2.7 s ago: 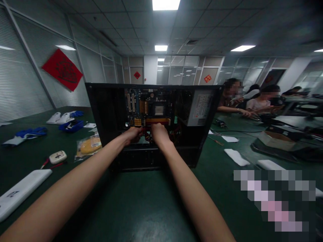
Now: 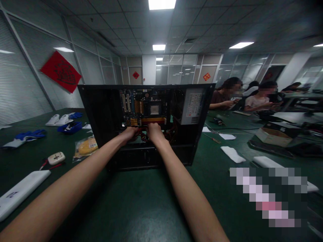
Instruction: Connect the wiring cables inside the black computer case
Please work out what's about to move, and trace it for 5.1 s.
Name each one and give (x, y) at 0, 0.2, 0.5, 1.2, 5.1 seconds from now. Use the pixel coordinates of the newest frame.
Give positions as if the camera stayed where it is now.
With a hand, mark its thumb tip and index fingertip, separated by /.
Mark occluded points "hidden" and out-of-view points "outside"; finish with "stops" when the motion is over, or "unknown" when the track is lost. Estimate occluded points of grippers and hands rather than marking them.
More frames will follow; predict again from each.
right hand: (148, 129)/(148, 130) (149, 129)/(148, 130) (149, 129)/(148, 130) (150, 129)/(148, 130) (145, 127)/(141, 128)

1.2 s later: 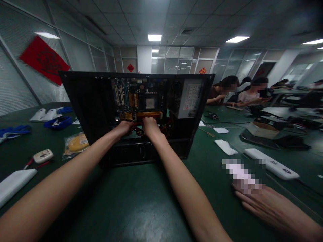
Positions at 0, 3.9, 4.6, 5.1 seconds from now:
right hand: (145, 123)/(143, 125) (140, 122)/(136, 122) stops

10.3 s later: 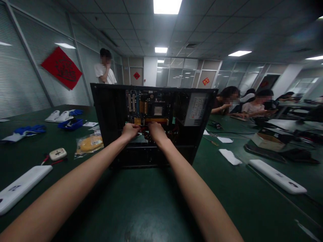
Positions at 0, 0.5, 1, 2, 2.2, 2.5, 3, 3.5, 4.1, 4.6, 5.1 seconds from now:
black power connector with multicolored wires: (145, 129) (145, 129) (145, 130) (146, 130) (146, 130) (146, 130) (146, 130) (146, 130) (146, 130) (150, 122) (148, 106)
left hand: (140, 129)/(141, 129) (139, 129)/(140, 129) (139, 129)/(142, 133) (139, 132)/(143, 131) (139, 132)/(143, 130) (140, 131)/(142, 133) (140, 130)/(143, 133) (140, 130)/(143, 133) (142, 125)/(144, 132) (147, 120)/(149, 123) (143, 106)/(146, 105)
right hand: (152, 127)/(148, 128) (153, 127)/(148, 127) (152, 128)/(149, 128) (153, 131)/(150, 131) (153, 129)/(151, 131) (151, 130)/(150, 132) (152, 130)/(150, 132) (151, 129)/(150, 132) (151, 126)/(148, 132) (152, 119)/(150, 123) (150, 108)/(149, 108)

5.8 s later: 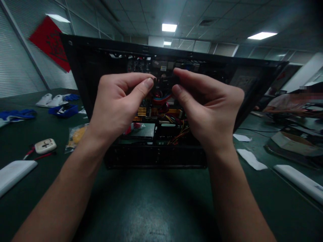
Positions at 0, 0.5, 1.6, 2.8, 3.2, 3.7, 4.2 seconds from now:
black power connector with multicolored wires: (164, 85) (168, 86) (165, 128) (164, 126) stops
left hand: (154, 82)/(160, 80) (170, 93)/(169, 90) (163, 130)/(164, 128) (158, 128)/(158, 127) (159, 126)/(159, 126) stops
right hand: (178, 86)/(170, 71) (177, 87)/(178, 72) (169, 129)/(167, 126) (170, 129)/(167, 130) (171, 127)/(168, 129) stops

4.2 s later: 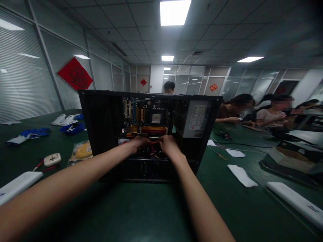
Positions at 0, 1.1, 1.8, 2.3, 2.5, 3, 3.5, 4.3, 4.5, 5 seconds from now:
black power connector with multicolored wires: (154, 141) (152, 143) (153, 142) (141, 148) stops
left hand: (152, 142)/(150, 143) (151, 141)/(149, 141) (152, 139)/(151, 139) (140, 152)/(133, 158) (138, 156)/(131, 160) (136, 158)/(130, 160) (73, 110)/(103, 113) (80, 101)/(97, 100) (83, 102)/(100, 102) (85, 106)/(100, 105)
right hand: (161, 142)/(158, 143) (162, 143)/(160, 144) (161, 142)/(160, 142) (158, 156)/(167, 161) (155, 159)/(167, 162) (159, 160)/(167, 159) (231, 131)/(202, 123) (224, 126)/(203, 122) (228, 135)/(206, 128) (230, 135)/(207, 129)

